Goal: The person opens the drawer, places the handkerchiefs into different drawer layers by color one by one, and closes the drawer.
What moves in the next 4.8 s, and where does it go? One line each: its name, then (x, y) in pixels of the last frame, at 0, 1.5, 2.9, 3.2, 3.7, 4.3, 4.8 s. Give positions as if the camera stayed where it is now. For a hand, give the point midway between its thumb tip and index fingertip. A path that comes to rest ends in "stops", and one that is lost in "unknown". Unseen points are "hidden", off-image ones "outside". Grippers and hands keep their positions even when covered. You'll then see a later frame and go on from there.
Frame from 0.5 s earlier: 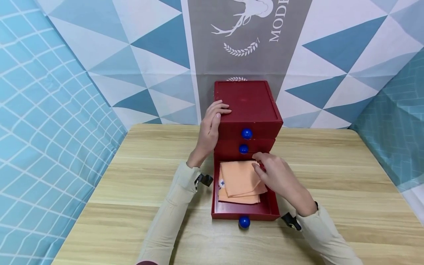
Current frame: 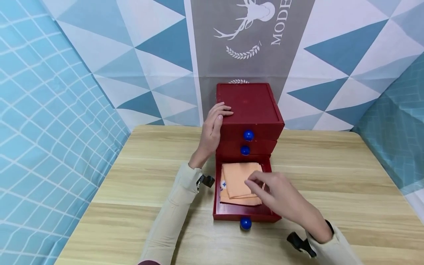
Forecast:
red drawer with blue knob: (246, 195) (245, 195) (245, 188) (245, 185) (246, 181) (245, 177) (245, 173)
folded orange handkerchief: (242, 180) (242, 180) (244, 175) (244, 173) (244, 170) (244, 165) (243, 163)
right hand: (244, 190) (240, 237) (240, 227) (240, 223) (241, 216) (240, 208) (239, 202)

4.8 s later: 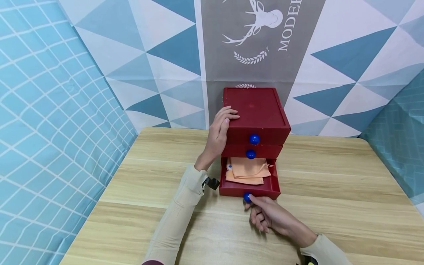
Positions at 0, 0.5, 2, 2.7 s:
red drawer with blue knob: (250, 177) (250, 175) (249, 163) (248, 162)
right hand: (245, 205) (244, 201) (243, 174) (243, 171)

